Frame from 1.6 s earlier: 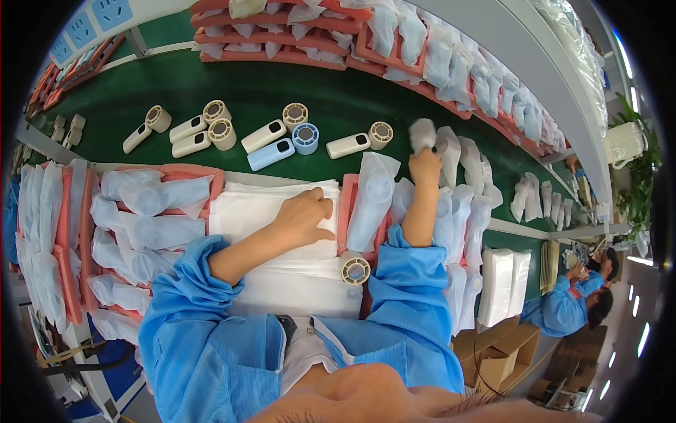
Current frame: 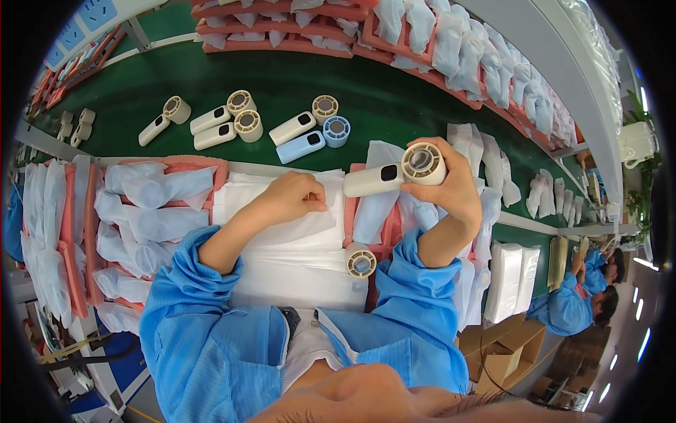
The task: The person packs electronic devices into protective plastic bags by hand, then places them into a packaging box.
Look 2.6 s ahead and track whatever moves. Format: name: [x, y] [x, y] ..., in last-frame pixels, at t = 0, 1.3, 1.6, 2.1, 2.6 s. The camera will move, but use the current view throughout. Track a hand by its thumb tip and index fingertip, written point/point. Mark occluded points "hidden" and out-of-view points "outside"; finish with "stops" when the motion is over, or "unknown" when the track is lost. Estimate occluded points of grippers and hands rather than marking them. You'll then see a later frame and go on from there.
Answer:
cream handheld fan: [395, 173] [340, 151] [304, 164] [318, 136] [366, 118]
translucent white protective bag: [293, 219] [328, 148] [302, 151] [306, 134] [352, 108]
left hand: [322, 210]/[315, 204] [330, 191]/[345, 173] [322, 176]/[317, 126] [316, 178]/[294, 140] [299, 144]/[289, 134]
right hand: [404, 189]/[412, 147] [330, 173]/[340, 117] [320, 199]/[338, 132] [330, 163]/[339, 137] [367, 156]/[372, 139]

